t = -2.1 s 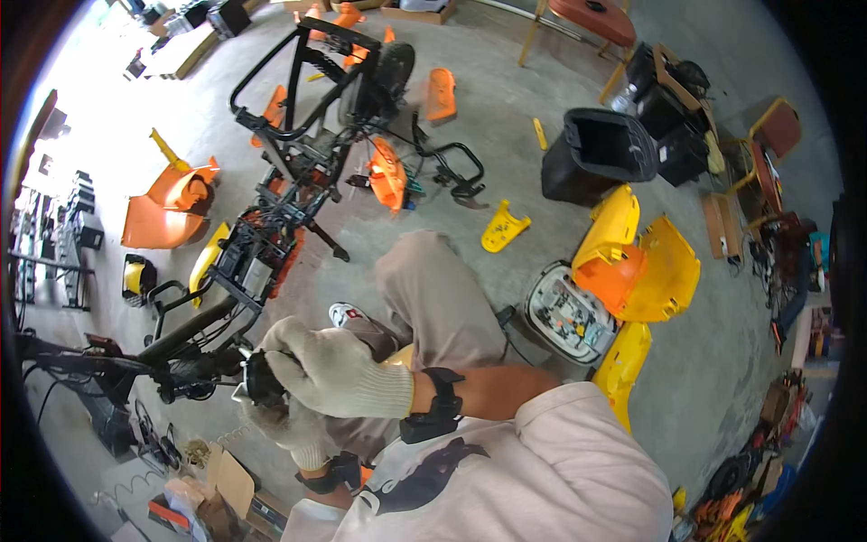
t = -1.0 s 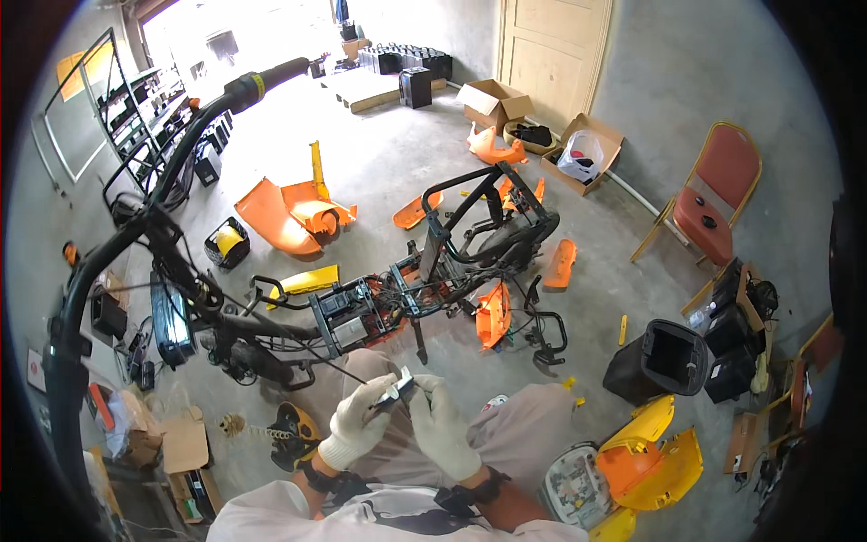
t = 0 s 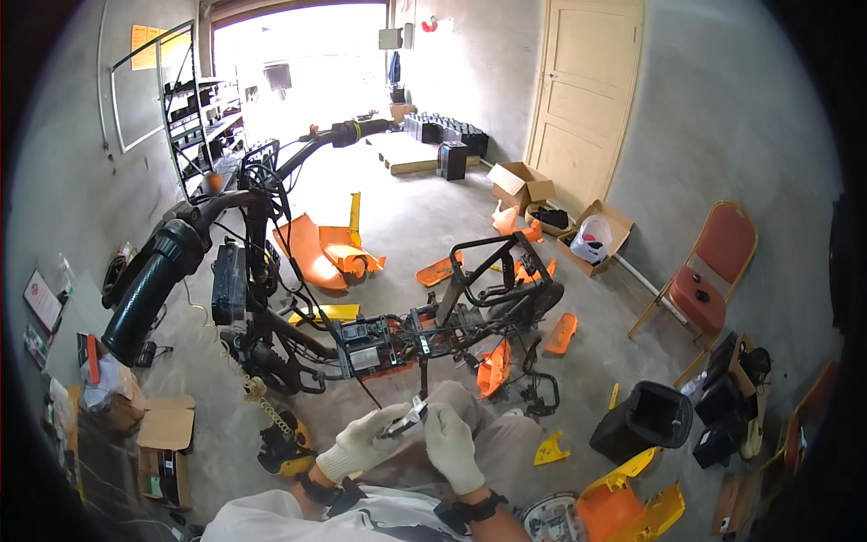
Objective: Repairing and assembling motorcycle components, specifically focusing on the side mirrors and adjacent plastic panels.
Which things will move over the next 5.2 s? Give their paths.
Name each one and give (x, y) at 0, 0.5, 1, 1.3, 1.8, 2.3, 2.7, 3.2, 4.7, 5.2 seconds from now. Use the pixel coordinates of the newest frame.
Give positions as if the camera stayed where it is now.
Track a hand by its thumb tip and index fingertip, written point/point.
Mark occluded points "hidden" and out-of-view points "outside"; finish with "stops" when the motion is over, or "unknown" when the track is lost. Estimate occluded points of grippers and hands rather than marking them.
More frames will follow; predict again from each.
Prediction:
black oval display unit with white bracket: (405, 420) (412, 407) (411, 412) (415, 414) (376, 387) (391, 370) (396, 373) (396, 377) (374, 384) (380, 380)
left hand: (403, 437)/(403, 408) (410, 429)/(413, 393) (408, 426)/(417, 394) (415, 422)/(417, 398) (391, 398)/(392, 375) (407, 384)/(407, 355) (412, 386)/(411, 356) (413, 388)/(410, 366) (393, 399)/(390, 369) (404, 396)/(391, 366)
right hand: (431, 411)/(428, 409) (439, 399)/(435, 400) (436, 404)/(427, 410) (439, 406)/(432, 408) (552, 458)/(542, 458) outside (497, 525)/(496, 525) (483, 536)/(481, 540) outside outside

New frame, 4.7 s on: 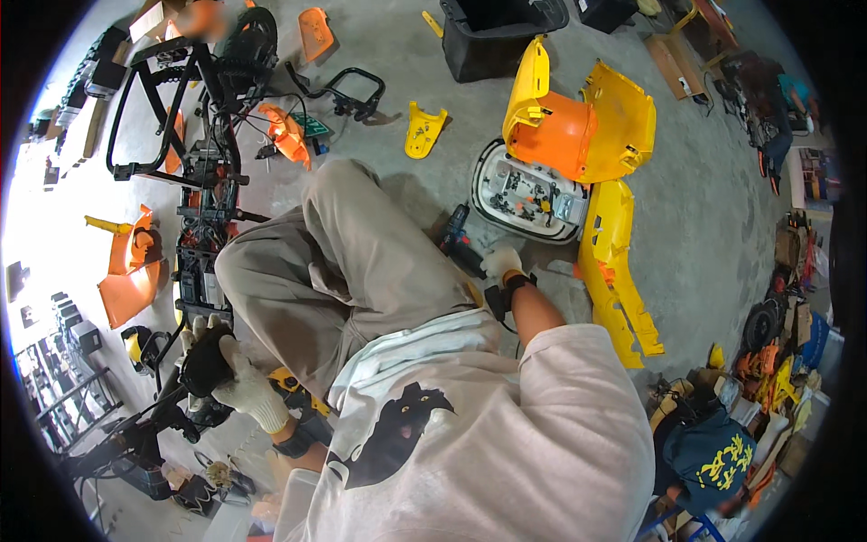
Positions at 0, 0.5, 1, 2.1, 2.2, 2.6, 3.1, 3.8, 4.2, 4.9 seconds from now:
left hand: (228, 340)/(194, 331) (224, 330)/(190, 327) (226, 336)/(187, 332) (234, 335)/(197, 330) (236, 334)/(199, 327) (235, 342)/(203, 331) (218, 323)/(197, 307) (235, 332)/(202, 321) (222, 340)/(205, 324) (237, 331)/(208, 326)
right hand: (485, 255)/(489, 256) (508, 233)/(510, 241) (514, 227)/(519, 233) (515, 233)/(517, 236) (506, 232)/(510, 233) (502, 218)/(498, 231) (481, 222)/(482, 230) (458, 221)/(462, 230) (461, 222)/(468, 226) (458, 223)/(462, 230)

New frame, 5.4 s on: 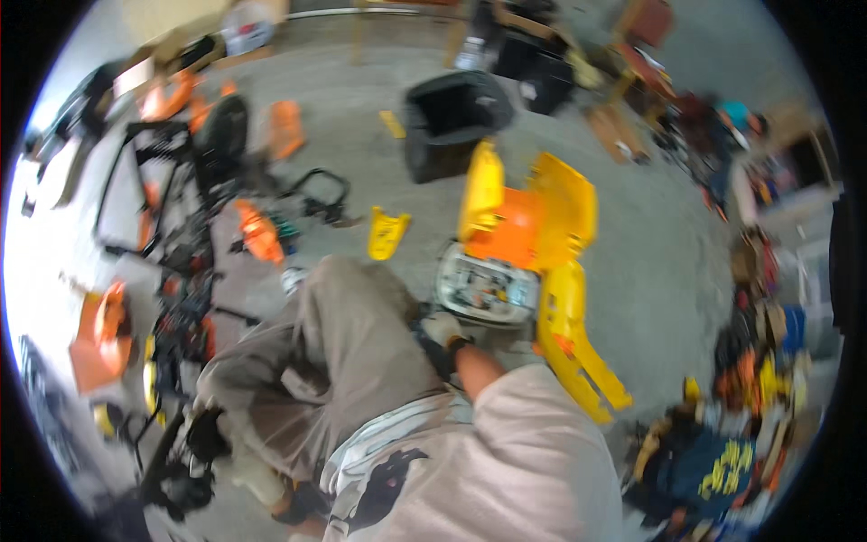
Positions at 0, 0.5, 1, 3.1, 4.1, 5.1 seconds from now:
black oval display unit with white bracket: (206, 436) (228, 425) (222, 417) (205, 428) (189, 439) (188, 427)
left hand: (226, 419)/(198, 419) (233, 411)/(207, 400) (236, 406)/(207, 395) (223, 419)/(196, 402) (204, 422)/(182, 422) (210, 409)/(186, 400)
right hand: (426, 324)/(429, 327) (424, 310)/(424, 313) (430, 313)/(429, 316) (612, 296)/(625, 268) (441, 341)/(441, 337) (457, 359)/(460, 357)

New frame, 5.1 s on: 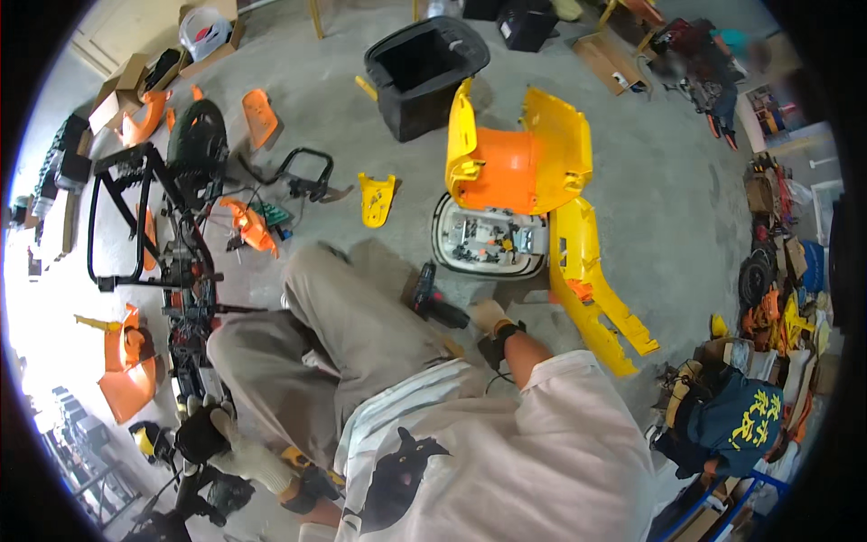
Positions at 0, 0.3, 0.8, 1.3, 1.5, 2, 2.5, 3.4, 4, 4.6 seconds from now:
black oval display unit with white bracket: (202, 435) (210, 437) (220, 441) (232, 449) (235, 453) (213, 446) (200, 433) (192, 428) (192, 427) (188, 445)
left hand: (219, 413)/(196, 409) (226, 403)/(202, 408) (238, 417)/(214, 426) (241, 436)/(216, 431) (242, 446)/(216, 431) (224, 423)/(192, 431) (202, 404)/(181, 424) (192, 405)/(174, 429) (193, 404)/(173, 424) (199, 440)/(173, 429)
right hand: (471, 318)/(474, 315) (466, 316)/(466, 310) (456, 311)/(456, 304) (450, 314)/(455, 317) (450, 317)/(457, 318) (452, 297)/(456, 293) (388, 222)/(393, 222) (382, 212)/(387, 210) (384, 209)/(390, 209) (326, 222)/(327, 224)

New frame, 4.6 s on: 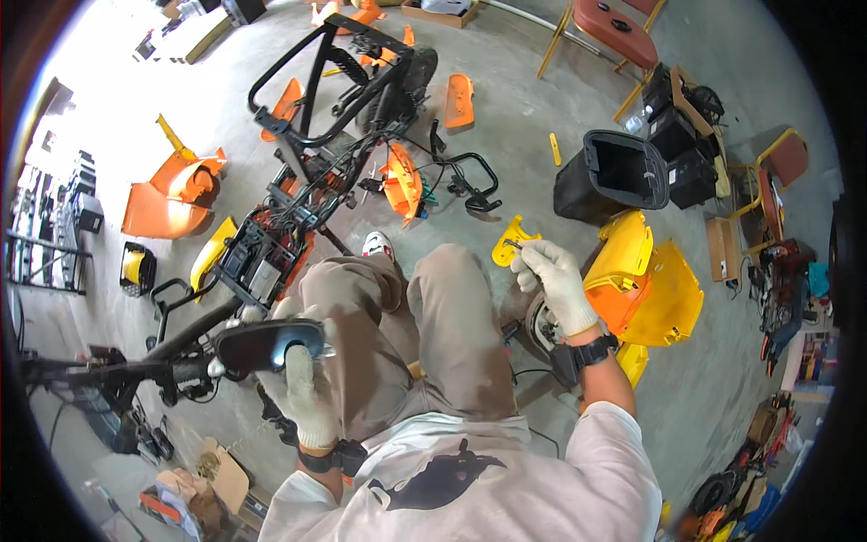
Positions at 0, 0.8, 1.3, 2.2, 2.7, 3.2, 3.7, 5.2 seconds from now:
black oval display unit with white bracket: (268, 344) (276, 402) (275, 401) (276, 395) (278, 392) (281, 391) (277, 391) (268, 388)
small metal screwdriver bit: (518, 247) (336, 371) (333, 364) (332, 365) (339, 364) (343, 368) (351, 351) (301, 370)
left hand: (299, 351)/(253, 313) (306, 444)/(277, 354) (295, 441)/(278, 348) (300, 435)/(276, 346) (299, 430)/(280, 342) (299, 430)/(284, 343) (295, 426)/(278, 343) (315, 407)/(254, 354)
right hand: (527, 249)/(520, 249) (355, 368)/(344, 354) (352, 360)/(339, 345) (355, 362)/(339, 345) (357, 359)/(345, 345) (359, 363)/(349, 351) (366, 343)/(356, 329) (336, 369)/(322, 363)

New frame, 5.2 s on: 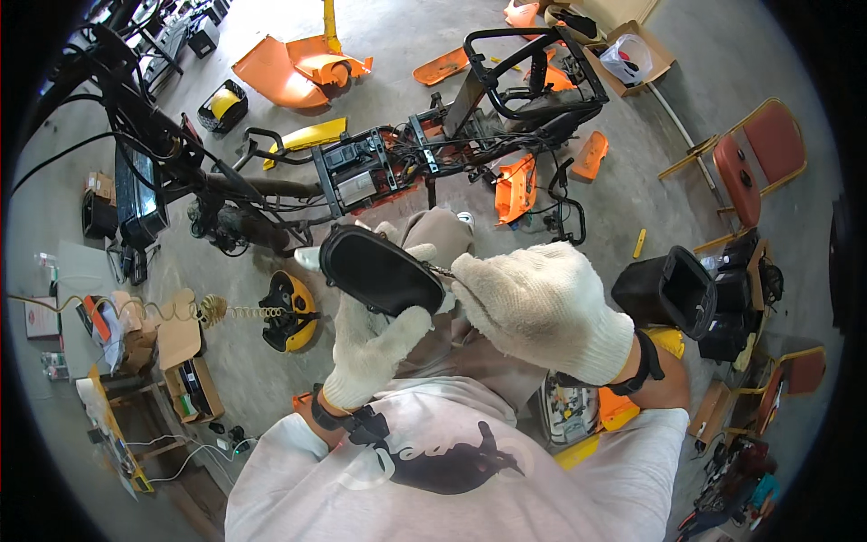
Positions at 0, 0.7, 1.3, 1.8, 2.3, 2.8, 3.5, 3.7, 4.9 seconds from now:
black oval display unit with white bracket: (381, 271) (376, 297) (388, 305) (396, 312) (390, 321) (407, 336) (435, 316) (434, 308) (423, 311)
small metal screwdriver bit: (443, 272) (434, 275) (439, 283) (443, 288) (442, 297) (460, 312) hidden hidden (480, 291)
left hand: (425, 313)/(382, 234) (422, 312)/(387, 250) (433, 304)/(416, 258) (439, 303)/(432, 267) (442, 306)/(430, 282) (459, 319)/(449, 300) (487, 307)/(467, 275) (480, 303)/(467, 272) (463, 308)/(450, 264)
right hand: (474, 290)/(474, 277) (444, 303)/(453, 283) (448, 306)/(451, 295) (455, 303)/(454, 293) (455, 309)/(463, 300) (468, 329)/(479, 313) (467, 308)/(477, 298) (485, 305)/(497, 292) (475, 295)/(482, 288)

